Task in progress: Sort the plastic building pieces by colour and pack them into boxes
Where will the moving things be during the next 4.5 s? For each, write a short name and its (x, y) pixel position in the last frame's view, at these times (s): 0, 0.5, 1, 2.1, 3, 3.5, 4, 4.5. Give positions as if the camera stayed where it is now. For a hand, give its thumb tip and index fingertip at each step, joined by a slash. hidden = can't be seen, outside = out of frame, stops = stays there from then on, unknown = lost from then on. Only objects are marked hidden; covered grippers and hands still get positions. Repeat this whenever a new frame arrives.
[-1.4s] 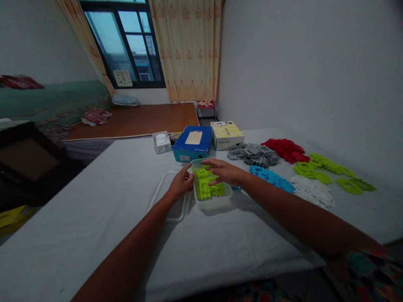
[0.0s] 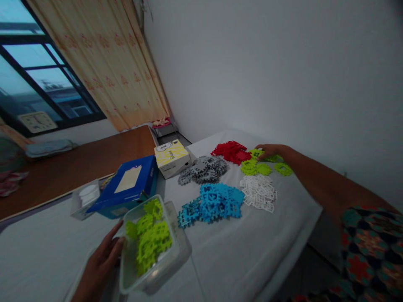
handful of lime green pieces: (257, 154) (259, 157) (257, 155) (131, 236) (149, 227) (149, 227) hidden hidden
handful of lime green pieces: (255, 169) (255, 169) (255, 169) (255, 169) (255, 169) (255, 169) (251, 167) (246, 168)
left hand: (124, 236)/(123, 221) (127, 237)/(123, 222) (126, 236)/(123, 222) (132, 238)/(131, 220) (129, 238)/(130, 221) (128, 237)/(126, 220) stops
right hand: (258, 159)/(254, 152) (258, 160)/(257, 152) (258, 159)/(256, 152) (137, 249)/(125, 238) (158, 202)/(158, 198) (257, 157)/(263, 150) (241, 165)/(253, 156) (238, 176)/(237, 166)

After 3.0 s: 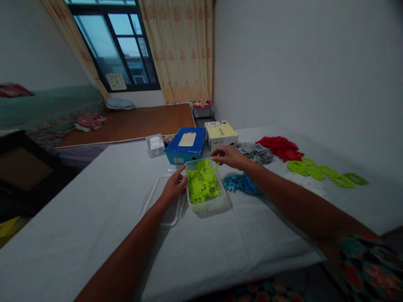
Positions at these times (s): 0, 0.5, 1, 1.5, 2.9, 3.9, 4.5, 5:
handful of lime green pieces: (307, 169) (307, 169) (296, 165) (293, 163) (313, 168) (254, 151) (202, 186) (201, 183)
left hand: (188, 176)/(185, 167) (188, 175)/(182, 166) (187, 174)/(181, 165) (187, 174)/(181, 165) (186, 175)/(182, 166) (186, 175)/(184, 167) (182, 176)/(189, 177) (189, 175)/(184, 166)
right hand: (212, 160)/(211, 158) (311, 156)/(320, 152) (287, 160)/(302, 156) (281, 168)/(282, 159) (307, 169)/(313, 160) (247, 155)/(247, 143) (205, 185)/(197, 179) (300, 158)/(299, 149)

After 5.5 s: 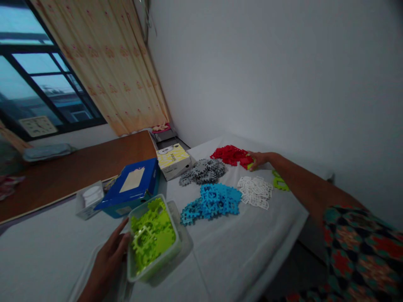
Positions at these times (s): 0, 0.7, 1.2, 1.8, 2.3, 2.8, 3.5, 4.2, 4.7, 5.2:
clear plastic lid: (103, 277) (103, 277) (103, 277) (103, 277) (103, 277) (103, 277) (103, 277) (103, 277) (103, 277) (109, 287)
handful of lime green pieces: (252, 162) (253, 162) (250, 151) (252, 169) (272, 163) (280, 178) (287, 180) (276, 168) (151, 235) (151, 235)
left hand: (132, 233)/(127, 220) (132, 233)/(128, 219) (133, 233)/(129, 219) (133, 233)/(129, 219) (133, 233)/(129, 218) (133, 232)/(129, 218) (134, 235)/(132, 220) (132, 238)/(135, 222) (98, 252)/(105, 238) (83, 272)/(84, 260)

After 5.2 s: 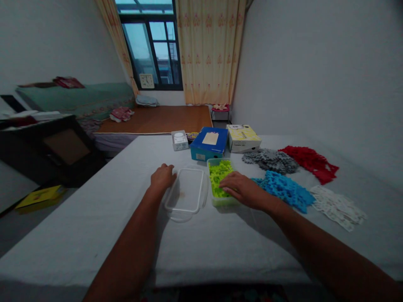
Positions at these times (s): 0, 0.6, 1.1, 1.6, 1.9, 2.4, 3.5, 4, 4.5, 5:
clear plastic container: (222, 183) (222, 183) (222, 183) (222, 183) (222, 183) (224, 183) (312, 176) (363, 188) outside outside
clear plastic lid: (186, 191) (181, 175) (250, 169) (258, 164) (227, 181) (226, 179) (325, 168) (375, 182) outside outside
left hand: (176, 175)/(174, 169) (169, 158)/(165, 151) (227, 153)/(221, 147) (207, 152)/(207, 149) (205, 167)/(206, 170) (210, 164)/(208, 167) (207, 167)/(208, 170) (216, 175)/(212, 175) (208, 168)/(204, 168) (194, 152)/(193, 147)
right hand: (225, 188)/(219, 187) (237, 183)/(228, 180) (261, 169)/(241, 166) (261, 170)/(250, 175) (244, 173)/(243, 171) (238, 177)/(233, 179) (333, 179)/(316, 167) unknown

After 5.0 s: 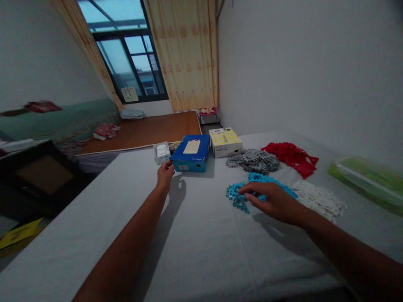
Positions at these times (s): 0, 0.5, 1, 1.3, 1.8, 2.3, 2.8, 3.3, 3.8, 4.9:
small white cardboard box: (162, 153) (162, 153) (163, 154) (163, 170) (194, 219) (189, 214) (197, 210) (202, 205) stops
white moulded box insert: (162, 150) (162, 150) (162, 151) (161, 167) (195, 215) (187, 209) (203, 146) stops
handful of blue pieces: hidden hidden hidden hidden (265, 187) (265, 187) (265, 187) (265, 187) (258, 188) (222, 175)
left hand: (175, 166)/(174, 160) (175, 173)/(181, 168) (159, 162)/(163, 158) (163, 177)/(165, 176) (192, 209)/(196, 193) (170, 219)/(183, 186) (176, 203)/(185, 184) (182, 188)/(186, 181) stops
right hand: (247, 198)/(239, 197) (217, 212)/(208, 212) (221, 210)/(211, 210) (221, 211)/(212, 210) (227, 192)/(220, 189) (196, 222)/(194, 204) (209, 151)/(211, 143) (219, 153)/(216, 154) (257, 203)/(247, 181) (224, 183)/(215, 170)

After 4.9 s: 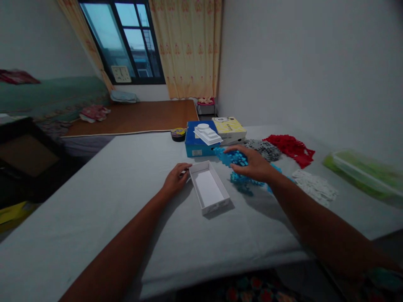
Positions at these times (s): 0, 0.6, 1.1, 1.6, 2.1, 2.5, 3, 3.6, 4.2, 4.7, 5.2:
handful of blue pieces: (232, 158) (204, 187) (211, 191) stops
handful of blue pieces: hidden (274, 176) (274, 176) (268, 176) (261, 174) (261, 173) (262, 157) (203, 176) stops
right hand: (234, 165)/(225, 153) (211, 187)/(201, 186) (289, 184)/(279, 160) (271, 189)/(262, 160) (259, 187)/(255, 163) (259, 180)/(257, 166) (257, 165)/(258, 152) (209, 179)/(205, 166) (205, 190)/(201, 188) (239, 195)/(230, 168) (238, 187)/(235, 170)

